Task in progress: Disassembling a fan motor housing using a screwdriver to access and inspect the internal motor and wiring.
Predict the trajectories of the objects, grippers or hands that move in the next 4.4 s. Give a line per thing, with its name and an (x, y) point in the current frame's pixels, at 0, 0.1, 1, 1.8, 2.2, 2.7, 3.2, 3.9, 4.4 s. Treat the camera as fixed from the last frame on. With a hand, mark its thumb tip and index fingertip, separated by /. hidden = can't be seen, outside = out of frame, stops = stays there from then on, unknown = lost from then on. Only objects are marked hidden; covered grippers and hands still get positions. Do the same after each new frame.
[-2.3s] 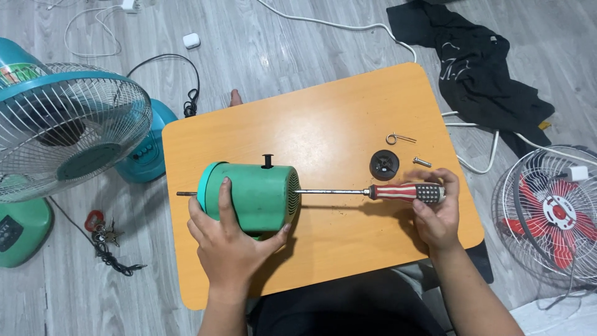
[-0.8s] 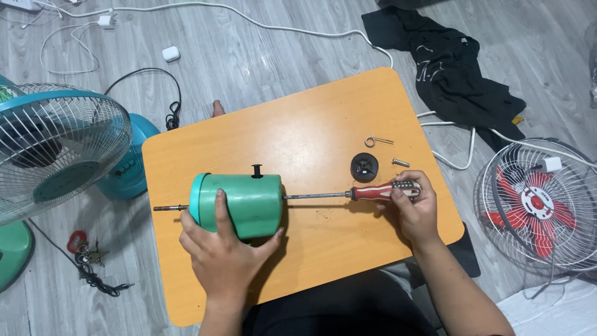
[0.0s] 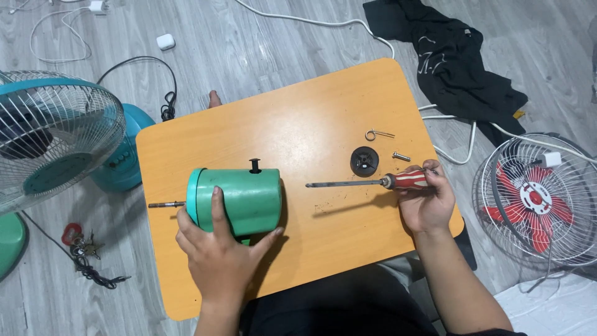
green fan motor housing: (234, 203) (238, 205) (254, 215) (261, 214) stops
screwdriver with stars-and-stripes handle: (381, 182) (386, 183) (421, 180) (422, 181) (420, 183) (416, 182) (416, 182) (395, 191) (395, 188)
left hand: (280, 229)/(215, 189) (268, 233)/(211, 197) (211, 225)/(209, 221) (207, 231)/(202, 225) (209, 233)/(204, 226) (214, 230)/(202, 216) (215, 234)/(200, 217) (215, 232)/(203, 221) (213, 230)/(204, 226)
right hand: (430, 175)/(428, 166) (432, 174)/(428, 166) (440, 167)/(429, 161) (439, 168)/(428, 160) (438, 170)/(428, 163) (438, 167)/(426, 159) stops

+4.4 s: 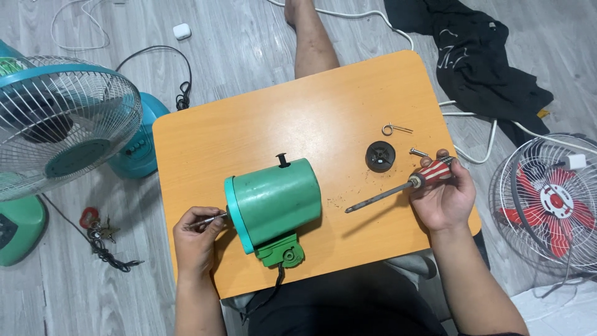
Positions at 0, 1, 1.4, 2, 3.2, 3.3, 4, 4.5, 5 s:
green fan motor housing: (273, 204) (275, 203) (277, 202) (278, 203) (264, 184) (260, 180) (261, 199) (261, 204) (260, 205)
screwdriver with stars-and-stripes handle: (409, 185) (409, 187) (411, 187) (410, 187) (396, 174) (394, 172) (396, 200) (383, 209) (392, 192)
left hand: (225, 218)/(216, 214) (220, 214)/(219, 218) (222, 212)/(220, 214) (224, 217)/(221, 213) (314, 204)/(276, 153) (300, 203)/(259, 146) (290, 226)/(250, 168) (293, 231)/(252, 175) (307, 226)/(260, 177)
right hand: (457, 161)/(445, 153) (453, 165)/(444, 155) (455, 165)/(445, 155) (454, 165)/(445, 155) (454, 166)/(458, 152) (454, 167)/(460, 154) (467, 208)/(489, 191) (451, 244)/(491, 228) (459, 196)/(487, 175)

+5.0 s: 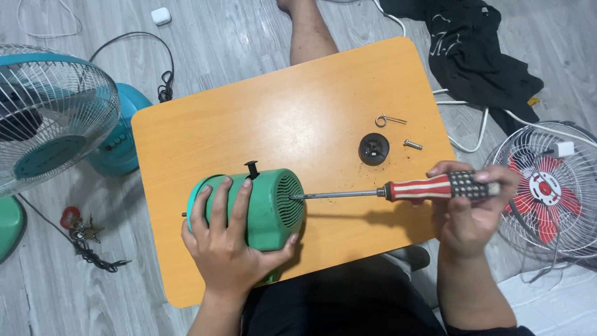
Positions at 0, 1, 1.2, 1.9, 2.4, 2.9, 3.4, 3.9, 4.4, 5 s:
green fan motor housing: (248, 210) (255, 211) (255, 210) (259, 217) (261, 223) (261, 225) (272, 230) stops
screwdriver with stars-and-stripes handle: (386, 192) (372, 186) (372, 186) (380, 204) (397, 211) (427, 198) (434, 193) (419, 200) (411, 201) (416, 214)
small silver housing screw: hidden hidden hidden (278, 205) (283, 215) (300, 203) (310, 204) (297, 219) (294, 218) (294, 228)
left hand: (298, 230)/(247, 181) (289, 249)/(271, 175) (287, 243)/(270, 171) (270, 255)/(247, 178) (275, 257)/(249, 184) (272, 263)/(247, 186) (311, 261)/(293, 190) (305, 244)/(298, 212) (291, 226)/(288, 219) (288, 236)/(286, 228)
right hand: (455, 198)/(484, 175) (426, 176)/(430, 166) (427, 174)/(430, 165) (454, 214)/(468, 193) (483, 214)/(504, 194) (518, 198)/(530, 175) (525, 187)/(529, 169) (503, 189)/(508, 167) (492, 190)/(499, 172) (505, 212)/(526, 192)

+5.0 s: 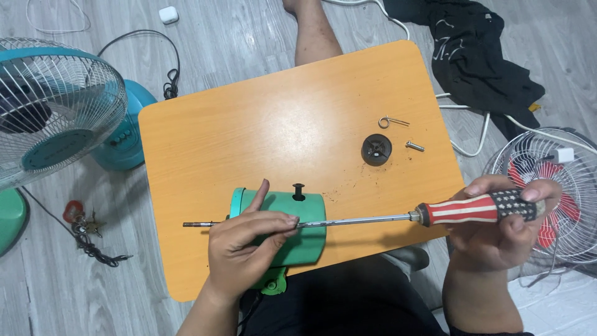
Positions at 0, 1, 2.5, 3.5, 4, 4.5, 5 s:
green fan motor housing: (278, 227) (278, 227) (247, 215) (240, 216) stops
screwdriver with stars-and-stripes handle: (419, 216) (395, 210) (387, 200) (388, 208) (384, 212) (383, 215) (374, 216)
small silver housing screw: (298, 226) (281, 238) (289, 206) (280, 208) stops
left hand: (292, 233)/(290, 226) (292, 249)/(280, 232) (269, 235)/(229, 185) stops
right hand: (508, 216)/(530, 197) (458, 200)/(468, 173) (440, 198)/(448, 182) (447, 210)/(470, 190) (445, 219)/(470, 199) (443, 225)/(475, 205) (428, 229)/(474, 212)

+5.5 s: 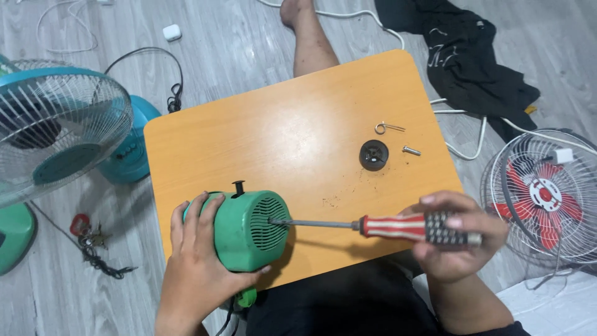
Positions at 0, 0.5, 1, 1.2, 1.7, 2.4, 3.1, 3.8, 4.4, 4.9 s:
screwdriver with stars-and-stripes handle: (364, 226) (362, 223) (366, 219) (370, 221) (369, 218) (369, 212) (369, 207) stops
left hand: (268, 272)/(221, 197) (261, 262)/(224, 197) (262, 262)/(222, 194) (265, 263)/(228, 196) (263, 261)/(224, 194) (265, 262)/(224, 195) (265, 266)/(224, 194) (266, 261)/(226, 195) (264, 263)/(227, 195) (263, 258)/(226, 195)
right hand: (415, 248)/(458, 222) (435, 272)/(453, 221) (444, 242)/(465, 224) (466, 254)/(460, 204) (433, 236)/(473, 216) (430, 232)/(461, 199) (428, 224)/(455, 182) (434, 213)/(448, 187) (428, 214)/(452, 177) (426, 215)/(456, 185)

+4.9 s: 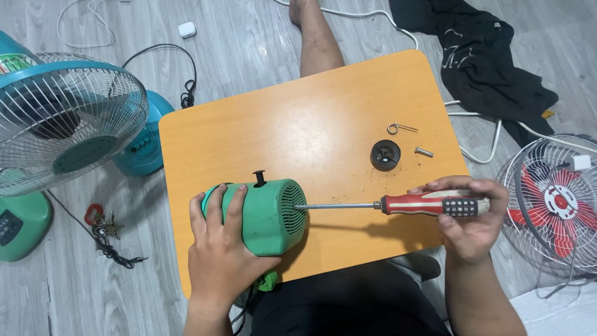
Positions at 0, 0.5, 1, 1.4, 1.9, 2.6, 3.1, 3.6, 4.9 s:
right hand: (442, 217)/(476, 188) (443, 211)/(459, 182) (442, 217)/(460, 190) (434, 216)/(465, 192) (442, 217)/(476, 186) (444, 222)/(478, 182) (440, 217)/(463, 189) (440, 204)/(465, 180) (442, 207)/(467, 184)

